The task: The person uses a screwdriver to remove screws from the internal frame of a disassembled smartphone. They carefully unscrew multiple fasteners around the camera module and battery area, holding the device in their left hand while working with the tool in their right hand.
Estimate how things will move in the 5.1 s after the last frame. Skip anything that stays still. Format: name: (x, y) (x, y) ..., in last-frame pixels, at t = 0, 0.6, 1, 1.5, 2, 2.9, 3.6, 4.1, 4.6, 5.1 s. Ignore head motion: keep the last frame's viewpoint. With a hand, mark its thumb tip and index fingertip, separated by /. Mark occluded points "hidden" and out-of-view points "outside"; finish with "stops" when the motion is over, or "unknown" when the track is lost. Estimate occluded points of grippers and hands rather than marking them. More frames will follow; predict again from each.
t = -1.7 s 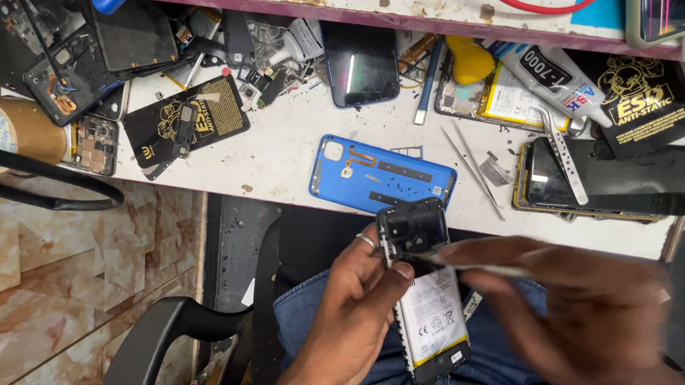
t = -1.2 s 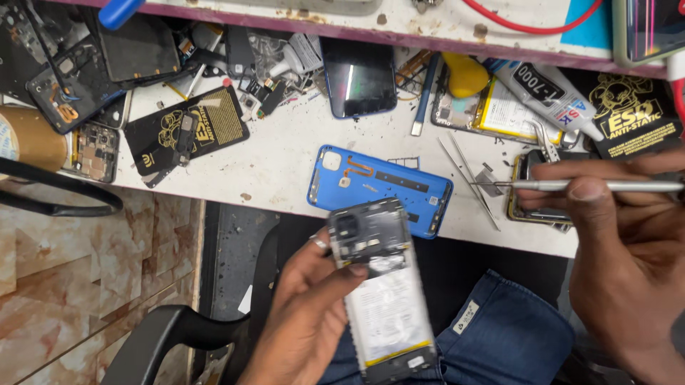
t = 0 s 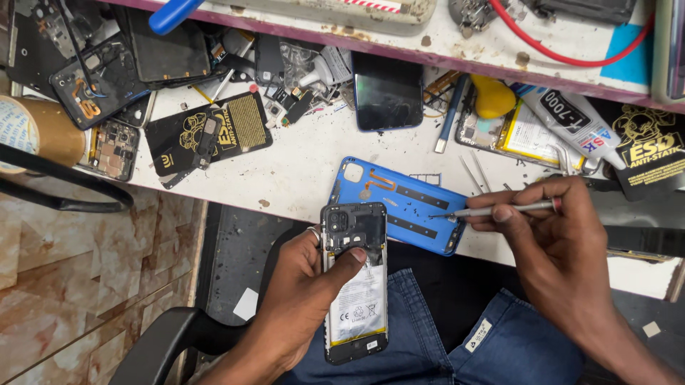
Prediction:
opened smartphone with exposed battery: (355, 281) (407, 303) (420, 306) (423, 306) (421, 305) (417, 302) (416, 315) (403, 321) (401, 320) (397, 307)
silver precision screwdriver with red cap: (498, 210) (483, 222) (478, 224) (485, 227) (491, 234) (469, 278) (468, 295) (473, 209) (469, 215) (488, 214)
left hand: (363, 256)/(369, 253) (419, 272)/(423, 257) (435, 280)/(437, 263) (437, 280)/(437, 269) (435, 276)/(437, 263) (424, 275)/(419, 268) (421, 296)/(419, 290) (413, 294)/(418, 292) (411, 294)/(413, 298) (409, 282)/(412, 280)
right hand: (504, 210)/(522, 198) (497, 217)/(495, 199) (494, 216)/(498, 195) (496, 222)/(509, 202) (498, 230)/(527, 208) (445, 261)/(466, 255) (442, 281)/(473, 298) (474, 214)/(489, 206) (467, 219)/(478, 209) (494, 211)/(508, 196)

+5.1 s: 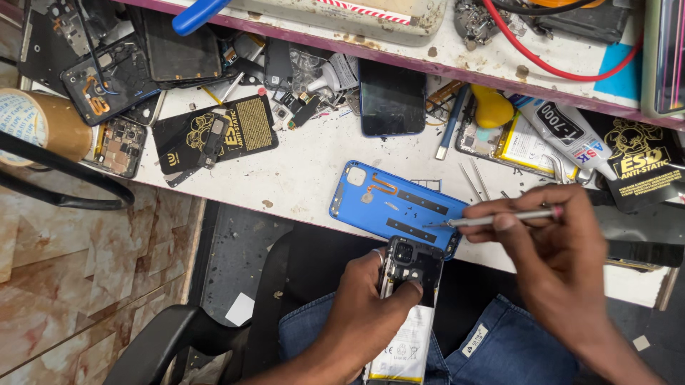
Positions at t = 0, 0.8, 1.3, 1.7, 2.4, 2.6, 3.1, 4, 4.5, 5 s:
opened smartphone with exposed battery: (407, 312) (425, 306) (423, 302) (426, 300) (423, 302) (423, 302) (421, 300) (422, 312) (424, 310) (434, 308)
silver precision screwdriver with red cap: (498, 219) (491, 226) (500, 227) (518, 240) (518, 280) (513, 286) (498, 290) (504, 273) (500, 276) (584, 288)
left hand: (419, 287)/(422, 285) (438, 290)/(444, 268) (430, 258)/(443, 263) (425, 253)/(442, 259) (409, 254)/(436, 258) (409, 255)/(437, 263) (417, 252)/(434, 264) (421, 261)/(427, 287) (422, 260)/(436, 282) (395, 239)/(417, 255)
right hand: (504, 217)/(518, 201) (510, 223)/(513, 201) (516, 228)/(527, 197) (521, 240)/(557, 216) (520, 276)/(584, 271) (509, 286)/(571, 281) (485, 292)/(538, 289) (464, 295)/(510, 270) (468, 277)/(501, 281) (568, 207)/(548, 216)

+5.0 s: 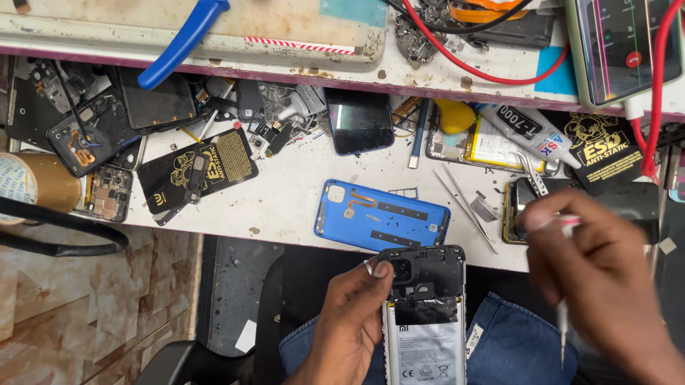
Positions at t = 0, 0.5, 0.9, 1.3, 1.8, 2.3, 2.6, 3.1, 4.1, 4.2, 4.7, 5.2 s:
opened smartphone with exposed battery: (425, 329) (425, 318) (412, 287) (484, 323) (405, 324) (356, 297) (351, 297) (351, 287) (355, 286) (356, 286) (360, 288) (370, 286)
silver precision screwdriver with red cap: (563, 294) (510, 324) (496, 303) (568, 244) (523, 211) (471, 228) (481, 222) (478, 223) (469, 230) (468, 229) (462, 227) (506, 219)
left hand: (380, 265)/(404, 277) (378, 263)/(411, 271) (345, 242)/(388, 240) (413, 267)/(447, 303) (420, 300)/(426, 290) (364, 245)/(375, 245) (358, 243)/(368, 239) (354, 233)/(367, 230) (362, 239)/(373, 240) (364, 239)/(375, 240) (369, 242)/(381, 241) (383, 254)/(392, 256)
right hand: (536, 218)/(521, 227) (468, 270)/(472, 287) (454, 340)/(434, 300) (513, 270)/(516, 238) (531, 206)/(539, 178) (464, 234)/(487, 217) (476, 225)/(502, 204) (476, 226)/(496, 208) (467, 229)/(486, 217) (462, 231)/(481, 219) (462, 225)/(481, 215) (509, 211)/(532, 202)

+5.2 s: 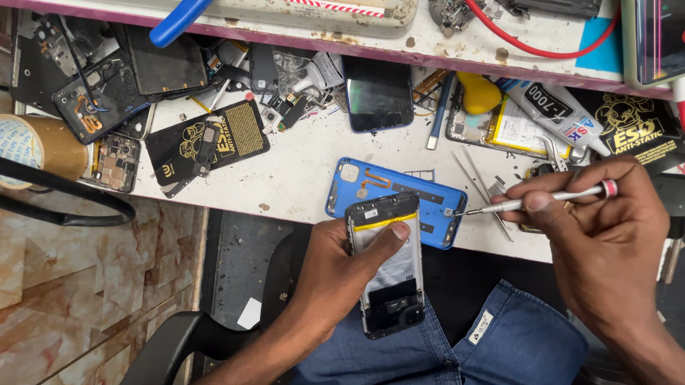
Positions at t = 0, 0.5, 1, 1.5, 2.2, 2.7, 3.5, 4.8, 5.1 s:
opened smartphone with exposed battery: (386, 264) (397, 268) (400, 269) (400, 267) (400, 272) (407, 283) (409, 286) stops
silver precision screwdriver with red cap: (535, 201) (527, 199) (525, 199) (529, 199) (524, 234) (525, 204) (519, 202) (525, 201) (526, 202)
left hand: (403, 231)/(409, 235) (417, 245)/(423, 234) (420, 247)/(425, 244) (419, 246)/(425, 243) (419, 246)/(423, 245) (419, 250)/(427, 236) (421, 252)/(428, 241) stops
right hand: (540, 192)/(566, 184) (531, 193)/(555, 181) (529, 193)/(555, 182) (533, 190)/(564, 177) (514, 234)/(572, 229) (534, 194)/(563, 175) (526, 196)/(547, 179) (529, 198)/(558, 172) (534, 200)/(566, 171)

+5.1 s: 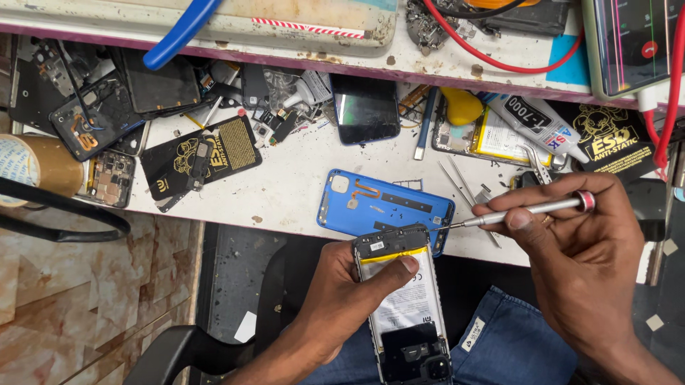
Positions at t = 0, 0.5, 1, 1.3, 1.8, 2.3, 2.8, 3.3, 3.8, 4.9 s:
opened smartphone with exposed battery: (402, 304) (404, 303) (399, 297) (393, 297) (392, 298) (402, 314) (401, 316) (389, 314) (387, 314) (401, 317)
silver precision screwdriver with red cap: (514, 214) (514, 211) (518, 217) (524, 249) (526, 249) (506, 292) (499, 291) (481, 311) (485, 313) (496, 281)
left hand: (413, 265)/(421, 258) (413, 266)/(422, 260) (416, 264)/(424, 260) (417, 260)/(418, 257) (416, 263)/(416, 260) (421, 266)/(420, 272) (417, 264)/(419, 267) (413, 269)/(418, 267) (413, 272)/(415, 278) (418, 267)/(414, 273)
right hand: (520, 211)/(550, 183) (516, 210)/(546, 182) (517, 213)/(551, 186) (523, 241)/(572, 219) (524, 240)/(577, 223) (477, 283)/(520, 317) (487, 300)/(504, 325) (465, 331)/(444, 311) (521, 321)/(499, 330) (473, 285)/(512, 270)

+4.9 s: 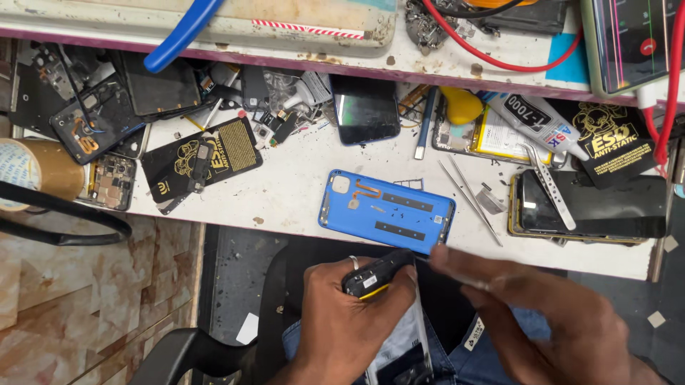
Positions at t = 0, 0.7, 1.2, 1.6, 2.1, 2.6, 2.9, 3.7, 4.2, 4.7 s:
opened smartphone with exposed battery: (394, 326) (385, 307) (387, 300) (379, 299) (383, 295) (399, 304) (400, 310) stops
silver precision screwdriver with red cap: (487, 288) (492, 281) (517, 201) (485, 200) (500, 195) (490, 211) (474, 216) (470, 217) (484, 266) (476, 283)
left hand: (409, 274)/(406, 280) (397, 272)/(390, 277) (410, 257)/(403, 266) (401, 246)/(397, 250) (399, 242)/(399, 240) (410, 259)/(417, 252) (411, 264)/(417, 256) (412, 266)/(417, 259) (415, 269)/(421, 263) (418, 270)/(424, 269)
right hand: (463, 293)/(503, 276) (472, 288)/(492, 269) (501, 203)/(525, 191) (482, 202)/(501, 194) (500, 191)/(522, 176) (496, 208)/(513, 182) (484, 214)/(501, 188) (479, 219)/(497, 191) (468, 272)/(498, 248) (465, 273)/(497, 263)

